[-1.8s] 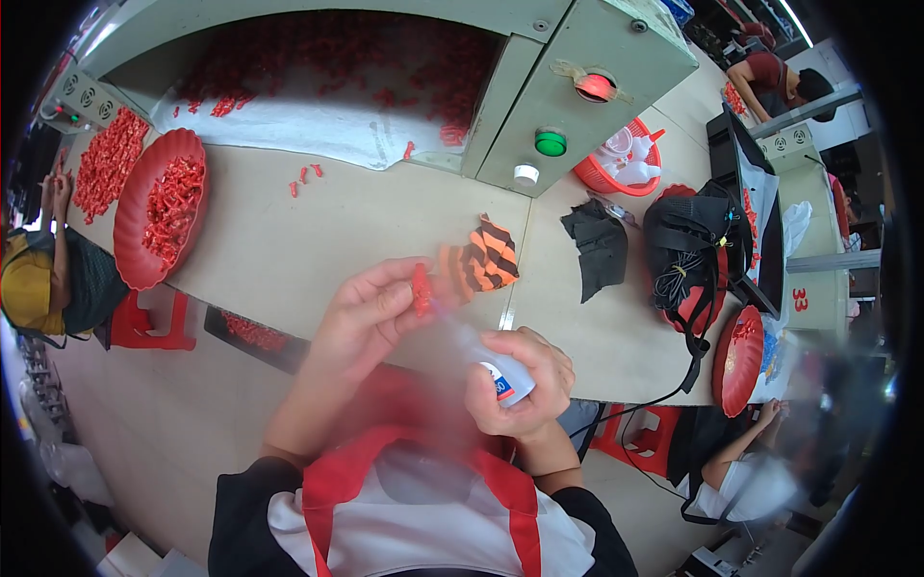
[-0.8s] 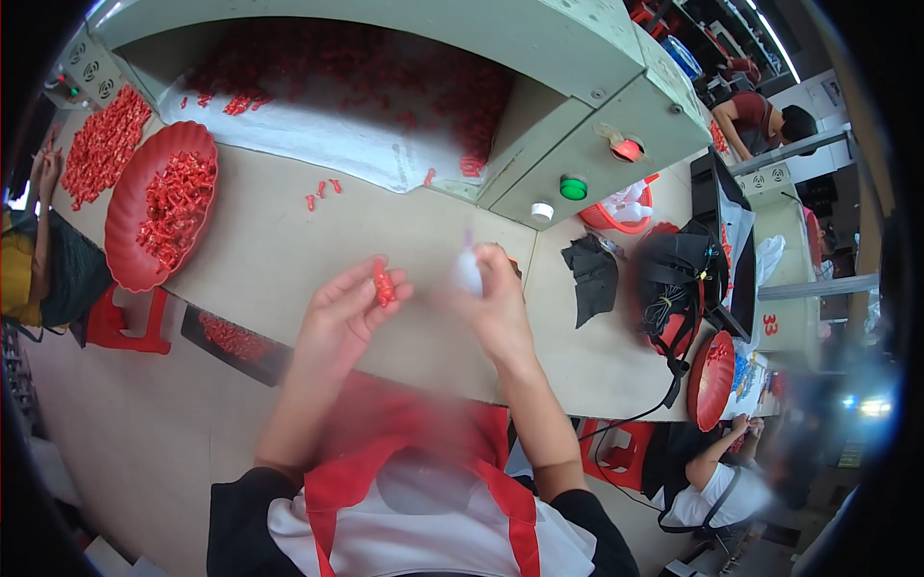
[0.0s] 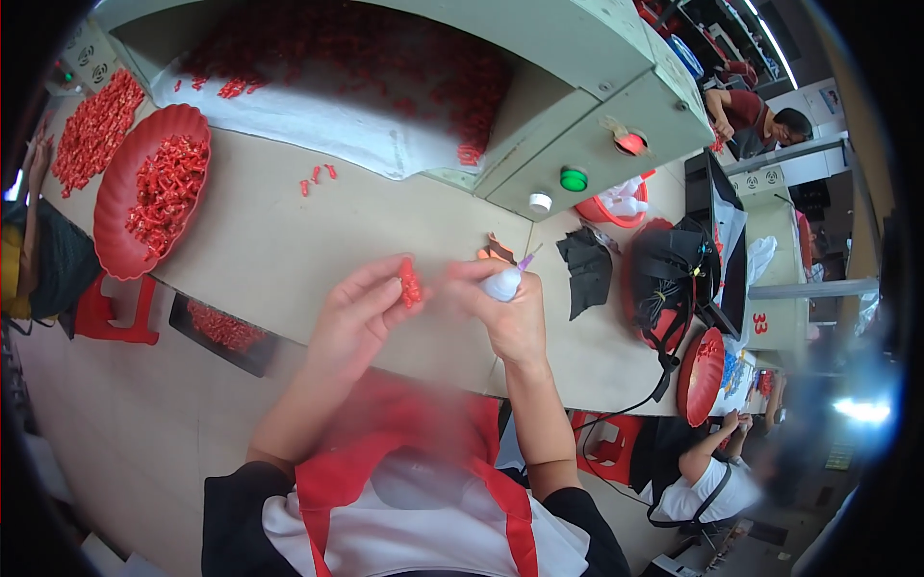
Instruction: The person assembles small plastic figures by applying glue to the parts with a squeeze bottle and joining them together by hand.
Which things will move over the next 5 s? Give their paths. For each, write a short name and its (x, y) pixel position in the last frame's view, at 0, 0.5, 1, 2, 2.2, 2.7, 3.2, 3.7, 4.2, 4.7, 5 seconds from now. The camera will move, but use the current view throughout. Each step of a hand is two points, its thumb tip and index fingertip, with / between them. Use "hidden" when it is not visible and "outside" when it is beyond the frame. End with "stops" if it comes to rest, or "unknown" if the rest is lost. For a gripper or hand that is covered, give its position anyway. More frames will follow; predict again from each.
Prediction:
white squeeze glue bottle: (502, 283) (515, 323) (504, 322) (477, 345) (466, 369) (486, 372) (492, 373) (515, 330) (518, 326) (514, 318) (511, 316)
red plastic figure: (410, 284) (438, 296) (430, 293) (427, 298) (425, 309) (433, 321) (439, 335) (439, 335) (435, 333) (430, 338) (427, 335)
small red plastic limb: (445, 273) (471, 296) (457, 301) (447, 305) (447, 323) hidden hidden hidden hidden hidden hidden
left hand: (390, 282)/(407, 260) (423, 296)/(432, 270) (416, 298)/(423, 272) (416, 310)/(423, 295) (411, 318)/(419, 314) (422, 329)/(431, 331) (426, 340)/(435, 342) (427, 342)/(436, 319) (423, 334)/(438, 314) (411, 324)/(440, 319) (406, 318)/(443, 322)
right hand: (449, 287)/(450, 274) (477, 308)/(482, 288) (461, 311)/(473, 295) (449, 322)/(456, 300) (447, 335)/(452, 316) (460, 343)/(463, 328) (470, 357)/(471, 342) (460, 353)/(465, 335) (461, 346)/(464, 328) (458, 340)/(463, 322) (458, 336)/(462, 322)

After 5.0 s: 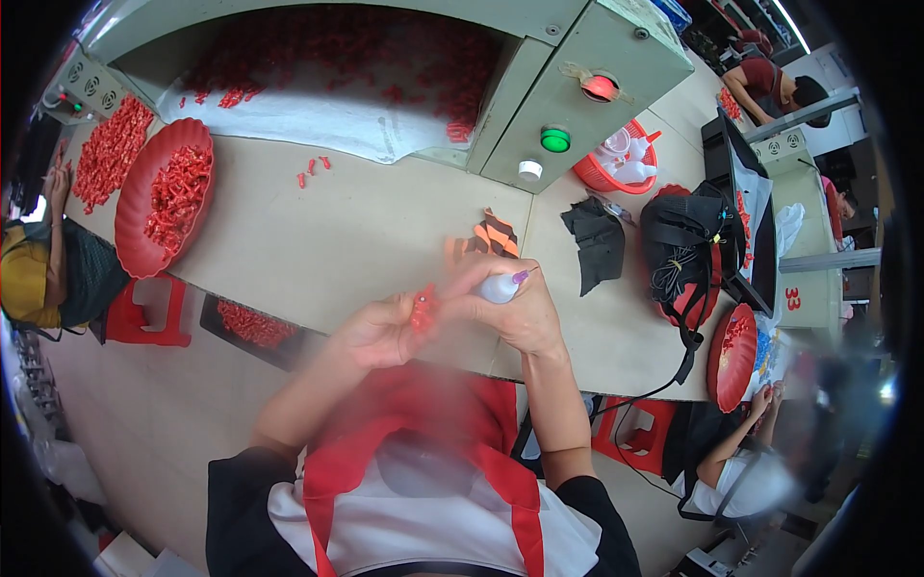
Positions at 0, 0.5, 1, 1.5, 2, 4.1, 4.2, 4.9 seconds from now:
white squeeze glue bottle: (500, 287) (498, 283) (518, 270) (511, 333) (487, 356) (486, 350) (487, 349) (493, 269)
red plastic figure: (422, 312) (422, 309) (408, 282) (400, 263) (408, 265) (404, 268) (403, 268) (412, 273)
orange and brown striped cloth: (485, 241) (485, 241) (485, 241) (485, 241) (485, 241) (485, 241) (485, 241) (437, 252)
small red plastic limb: hidden hidden (424, 271) (413, 249) hidden hidden hidden hidden
left hand: (398, 295)/(438, 299) (400, 304)/(443, 301) (391, 287)/(418, 268) (405, 283)/(399, 254) (413, 285)/(406, 257) (406, 286)/(401, 260) (404, 286)/(399, 260) (415, 286)/(402, 270)
right hand: (443, 309)/(449, 295) (447, 309)/(454, 294) (471, 282)/(479, 245) (492, 335)/(516, 294) (473, 347)/(477, 311) (468, 338)/(474, 306) (469, 335)/(475, 304) (459, 265)/(462, 253)

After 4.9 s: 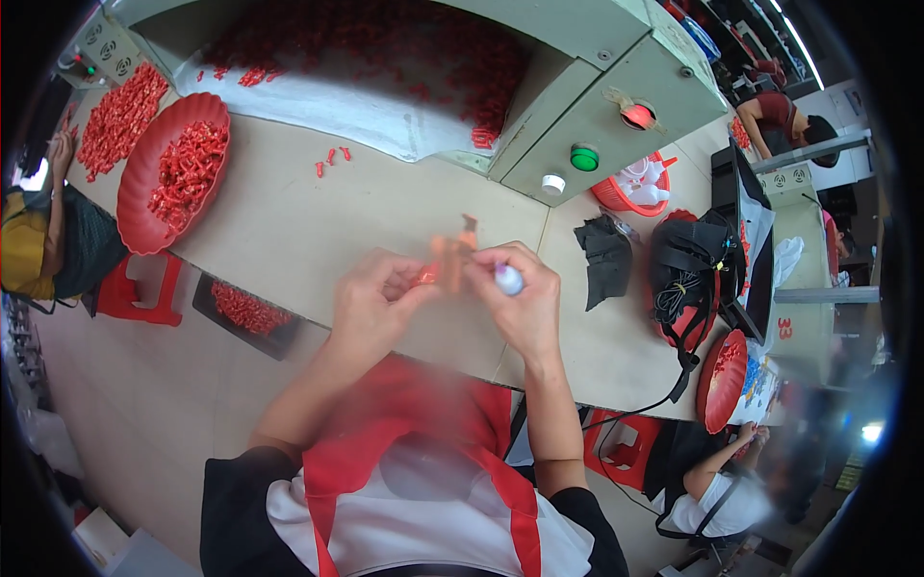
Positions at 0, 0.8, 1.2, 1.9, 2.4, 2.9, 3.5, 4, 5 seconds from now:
white squeeze glue bottle: (508, 278) (384, 146) (491, 280) (510, 319) (519, 294) (521, 285) (519, 282) (506, 275) (511, 274)
red plastic figure: (427, 276) (322, 263) (392, 263) (433, 285) (438, 283) (444, 275) (443, 275) (435, 270) hidden
orange and brown striped cloth: (455, 257) (469, 201) stops
small red plastic limb: (345, 153) (390, 223) (420, 267) hidden hidden hidden hidden hidden hidden
left hand: (430, 288)/(418, 271) (331, 280)/(322, 258) (397, 283)/(389, 256) (438, 301)/(430, 270) (444, 303)/(434, 273) (451, 292)/(442, 263) (445, 288)/(440, 262) (438, 287)/(431, 262) unknown
right hand: (475, 272)/(479, 260) (361, 166)/(364, 159) (432, 280)/(435, 268) (468, 305)/(471, 294) (469, 300)/(466, 290) (473, 289)/(470, 280) (473, 285)/(469, 278) (462, 280)/(461, 268) (464, 279)/(468, 262)

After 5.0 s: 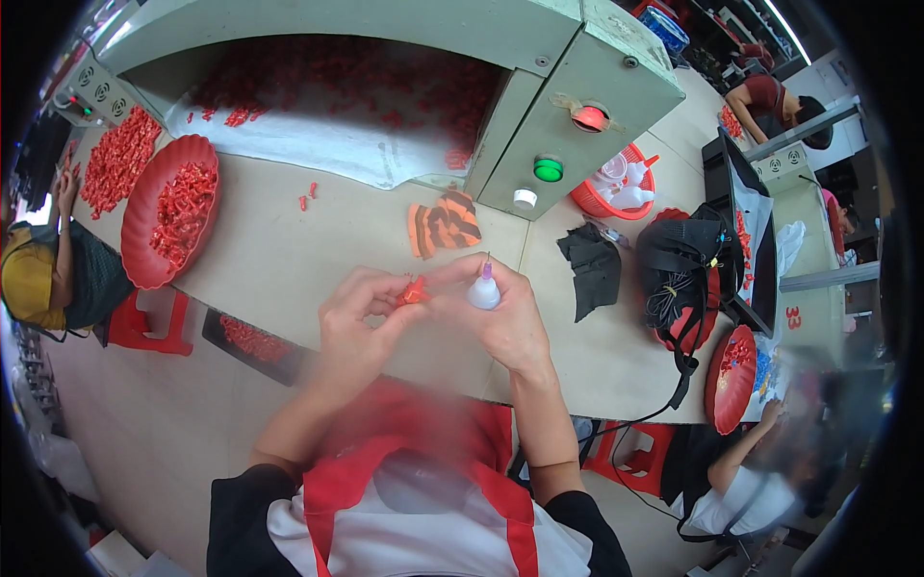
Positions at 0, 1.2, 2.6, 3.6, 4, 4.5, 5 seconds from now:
white squeeze glue bottle: (484, 291) (451, 326) (456, 320) (530, 351) (521, 387) (513, 382) (514, 380)
right hand: (437, 300)/(441, 283) (419, 337)/(422, 282) (426, 317)/(427, 283) (505, 349)/(537, 312) (493, 379)/(515, 347) (489, 375)/(510, 341) (484, 371)/(504, 341)

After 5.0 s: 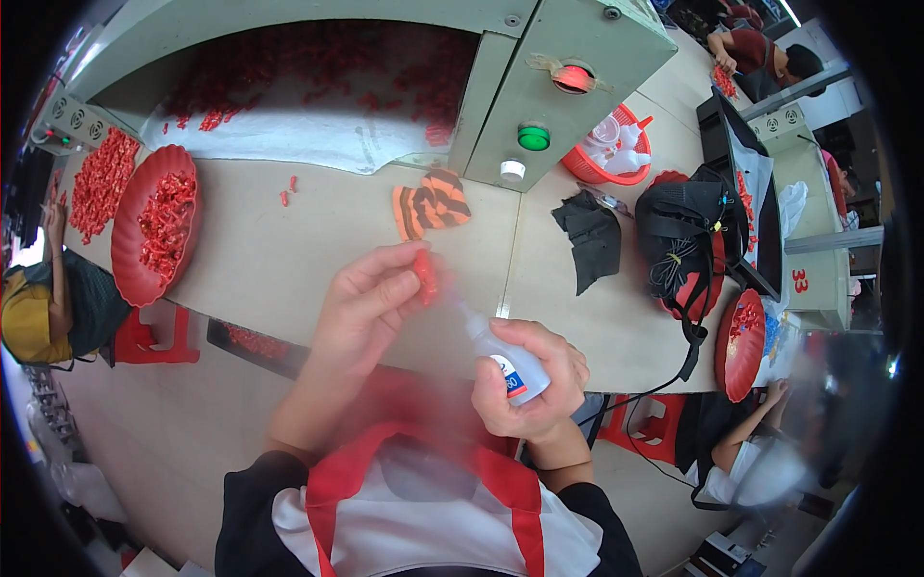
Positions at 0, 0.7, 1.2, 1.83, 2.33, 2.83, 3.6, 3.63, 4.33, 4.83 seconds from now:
white squeeze glue bottle: (511, 366) (504, 373) (494, 247) (416, 268) (466, 254) (406, 294) (390, 308) (395, 305) (366, 310) (367, 308)
orange and brown striped cloth: (430, 203) (430, 203) (430, 203) (378, 224) (459, 217) (467, 227) stops
red plastic figure: (426, 277) (424, 281) (391, 251) (384, 257) (372, 262) (336, 254) (332, 259) stops
left hand: (406, 276)/(422, 246) (401, 280)/(424, 249) (374, 259)/(386, 225) (376, 267)/(380, 237) (352, 269)/(372, 236) (320, 263)/(334, 232) (320, 269)/(328, 235) stops
right hand: (480, 359)/(497, 326) (482, 368)/(495, 330) (463, 254)/(475, 226) (401, 258)/(409, 241) (440, 253)/(453, 227) (382, 295)/(397, 255) (364, 309)/(376, 272) (366, 308)/(378, 272) (345, 310)/(349, 269) (346, 307)/(350, 269)

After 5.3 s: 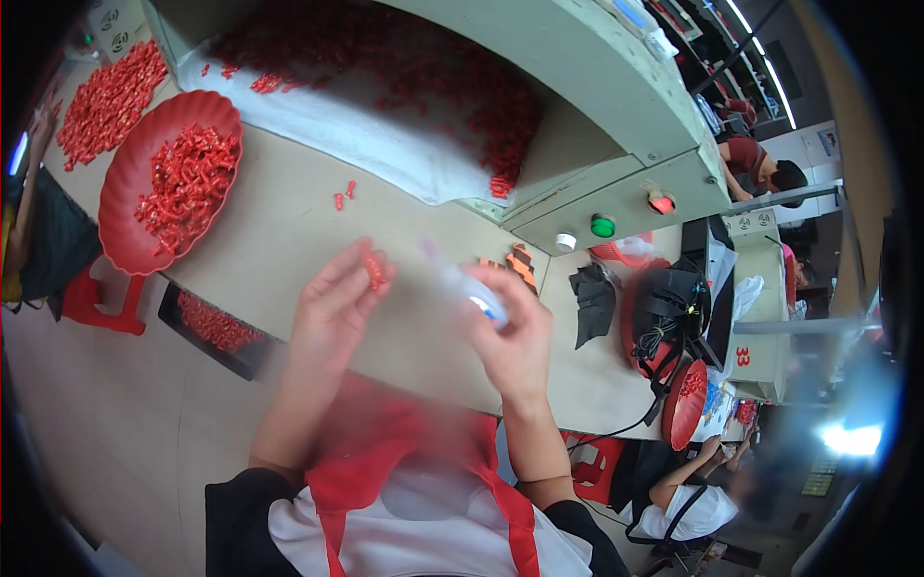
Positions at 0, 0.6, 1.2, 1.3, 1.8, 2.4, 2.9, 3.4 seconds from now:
white squeeze glue bottle: (478, 297) (477, 163) (531, 351) (531, 360) (505, 389) (495, 409) (485, 414) (526, 352)
red plastic figure: (375, 270) (359, 284) (455, 318) (458, 319) (463, 321) (462, 337) (460, 339) (453, 342)
left hand: (361, 274)/(368, 243) (343, 289)/(350, 258) (442, 326)/(451, 294) (447, 329)/(454, 297) (448, 333)/(459, 305) (446, 339)/(463, 329) (447, 341)/(461, 331) (443, 340)/(450, 322)
right hand: (456, 308)/(467, 280) (461, 167)/(464, 170) (485, 344)/(489, 331) (488, 346)/(495, 335) (488, 359)/(496, 344) (480, 373)/(486, 358) (483, 377)/(485, 363) (486, 350)/(487, 336)

